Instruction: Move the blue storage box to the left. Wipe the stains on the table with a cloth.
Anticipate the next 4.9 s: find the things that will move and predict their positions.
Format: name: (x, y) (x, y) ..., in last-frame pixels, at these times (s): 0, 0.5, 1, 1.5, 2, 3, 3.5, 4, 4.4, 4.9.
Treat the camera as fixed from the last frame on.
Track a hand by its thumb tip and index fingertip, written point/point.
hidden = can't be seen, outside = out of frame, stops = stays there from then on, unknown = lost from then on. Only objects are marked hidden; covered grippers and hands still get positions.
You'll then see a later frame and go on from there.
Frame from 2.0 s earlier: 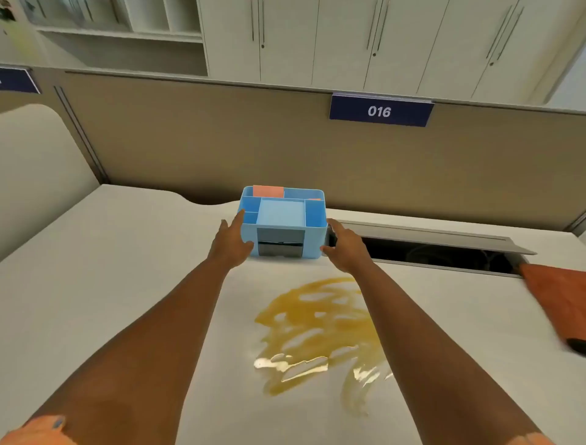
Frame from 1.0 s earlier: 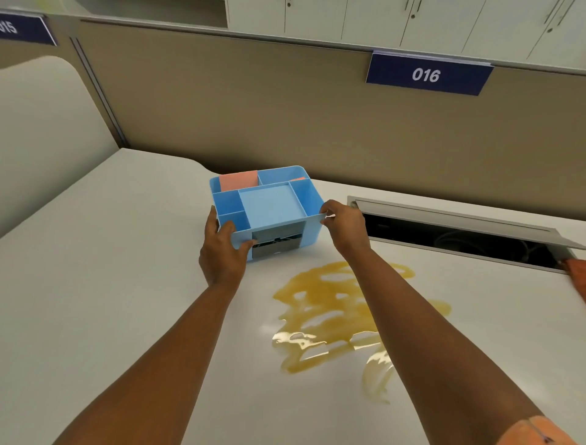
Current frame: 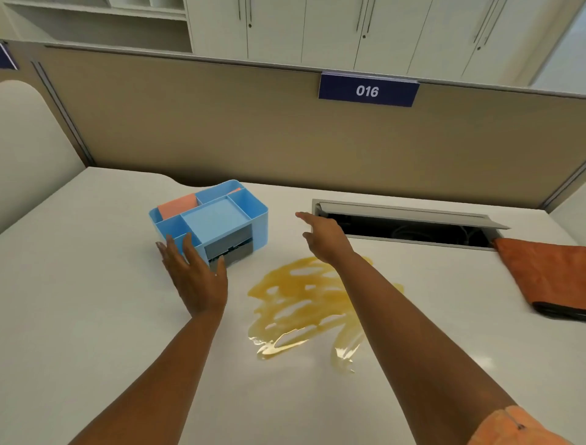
orange cloth with black trim: (549, 275) (549, 275) (549, 275) (566, 279) (562, 277) (521, 321) (518, 328) (439, 337) (441, 332) (389, 290)
left hand: (220, 257)/(189, 234) (403, 353)/(401, 319) (459, 351)/(456, 318) (465, 357)/(463, 322) (453, 360)/(455, 334) (461, 335)/(468, 311) (380, 332)/(386, 303) (245, 313)/(242, 283) (233, 318)/(223, 289) (235, 313)/(228, 288)
right hand: (308, 231)/(299, 209) (428, 255)/(423, 240) (502, 304)/(494, 288) (551, 316)/(544, 308) (555, 303)/(556, 294) (479, 320)/(512, 294) (511, 309)/(513, 325) (394, 312)/(429, 292) (405, 302)/(430, 288) (345, 268)/(369, 252)

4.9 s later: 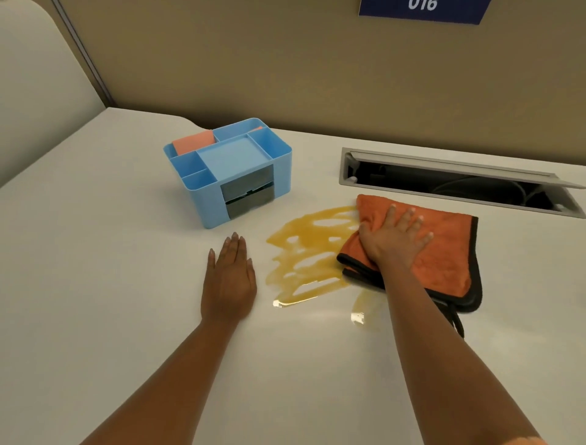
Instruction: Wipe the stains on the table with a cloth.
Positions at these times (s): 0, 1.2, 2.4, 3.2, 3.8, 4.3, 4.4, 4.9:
orange cloth with black trim: (414, 250) (320, 254) (322, 280) (396, 298) (398, 328) (381, 279) (368, 267) (291, 242)
left hand: (245, 258)/(239, 233) (232, 254)/(231, 233) (257, 238)/(253, 218) (248, 256)/(238, 232) (224, 244)/(219, 226) (224, 244)/(220, 218) (226, 244)/(219, 216) (221, 236)/(211, 212)
right hand: (368, 220)/(396, 204) (276, 251)/(280, 220) (266, 282)/(283, 238) (354, 293)/(353, 260) (339, 299)/(403, 267) (341, 246)/(362, 224) (330, 238)/(348, 215) (250, 222)/(260, 201)

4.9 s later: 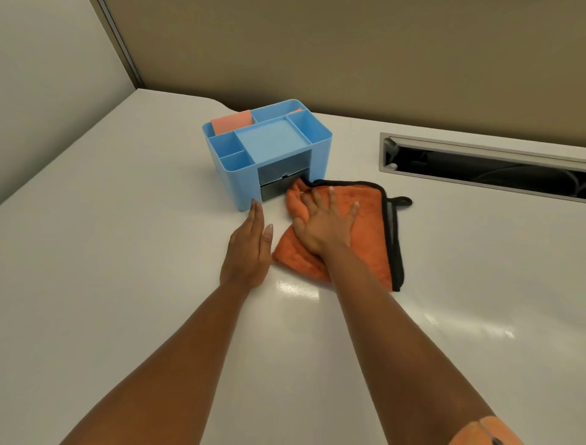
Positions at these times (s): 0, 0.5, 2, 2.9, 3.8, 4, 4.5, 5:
orange cloth with black trim: (341, 232) (347, 267) (489, 318) (351, 346) (455, 345) (374, 351) (541, 372) outside
left hand: (270, 224)/(258, 198) (254, 225)/(245, 201) (272, 243)/(263, 216) (265, 246)/(259, 216) (280, 253)/(276, 223) (277, 251)/(271, 221) (278, 253)/(272, 221) (279, 249)/(270, 216)
right hand: (295, 210)/(303, 188) (300, 267)/(289, 235) (433, 306)/(419, 263) (295, 354)/(289, 306) (390, 309)/(414, 274) (311, 349)/(322, 294) (481, 343)/(487, 299) outside

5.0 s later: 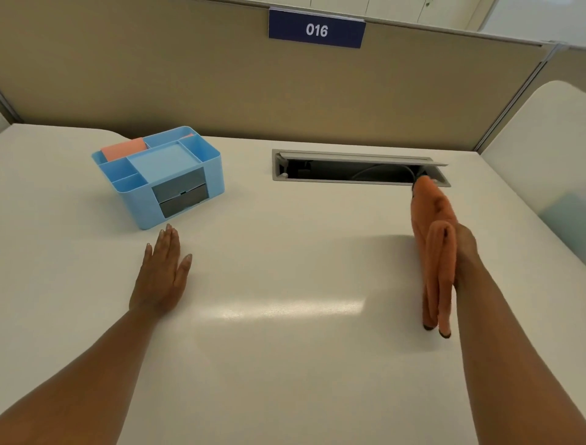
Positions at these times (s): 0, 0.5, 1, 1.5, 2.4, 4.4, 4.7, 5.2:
orange cloth with black trim: (434, 250) (358, 261) (289, 246) (341, 190) (292, 282) (340, 241) (334, 254) (337, 255)
right hand: (430, 212)/(418, 213) (314, 246)/(328, 221) (287, 224)/(269, 206) (332, 183)/(313, 142) (261, 308)/(242, 271) (325, 211)/(310, 213) (282, 247)/(317, 220) (330, 243)/(318, 245)

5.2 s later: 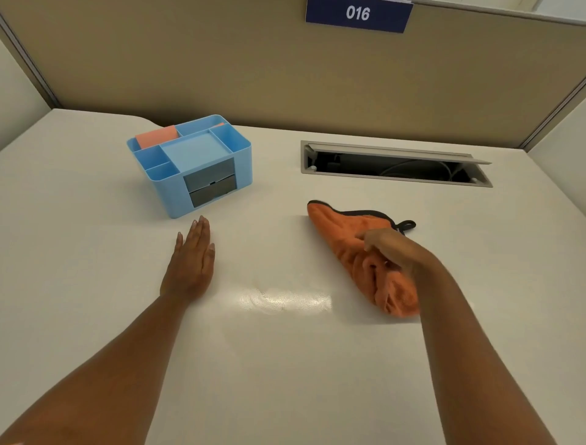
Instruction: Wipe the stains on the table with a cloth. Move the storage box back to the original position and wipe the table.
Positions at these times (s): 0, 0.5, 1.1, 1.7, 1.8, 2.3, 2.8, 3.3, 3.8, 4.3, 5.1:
blue plastic storage box: (192, 164) (192, 164) (195, 161) (225, 144) (241, 144) (259, 144) (258, 144) (259, 145) (252, 143) stops
orange cloth with black trim: (369, 257) (365, 267) (341, 266) (341, 266) (341, 266) (341, 266) (341, 266) (341, 266) (361, 267) (386, 270) (531, 229)
left hand: (211, 244)/(205, 219) (203, 242)/(181, 211) (188, 183)/(162, 178) (205, 148)/(181, 137) (218, 143)/(195, 127) (237, 146)/(222, 139) (237, 146)/(217, 127) (238, 148)/(216, 125) (225, 167)/(203, 147) (257, 196)/(244, 170) (356, 219)/(350, 202)
right hand: (363, 244)/(349, 245) (321, 249)/(337, 223) (260, 143)/(264, 140) (278, 135)/(276, 144) (290, 136)/(290, 145) (306, 137)/(305, 146) (306, 134)/(304, 147) (306, 134)/(306, 147) (290, 232)/(337, 206) (354, 262)/(368, 236) (574, 202)/(548, 210)

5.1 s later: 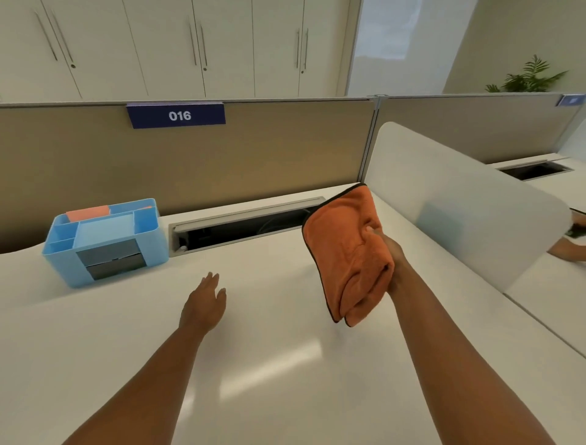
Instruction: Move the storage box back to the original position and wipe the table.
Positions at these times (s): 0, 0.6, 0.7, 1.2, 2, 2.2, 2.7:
orange cloth with black trim: (349, 252) (402, 210) (405, 201) (379, 233) (378, 234) (385, 233) (383, 233)
left hand: (221, 288)/(216, 273) (288, 261)/(277, 244) (289, 260)/(279, 243) (286, 257)/(280, 243) (281, 259)/(280, 243) stops
right hand: (362, 225)/(353, 234) (415, 188)/(406, 198) (415, 185)/(410, 193) (358, 215)/(354, 222) (354, 242)/(361, 226) (360, 239)/(368, 224) (356, 241)/(366, 224)

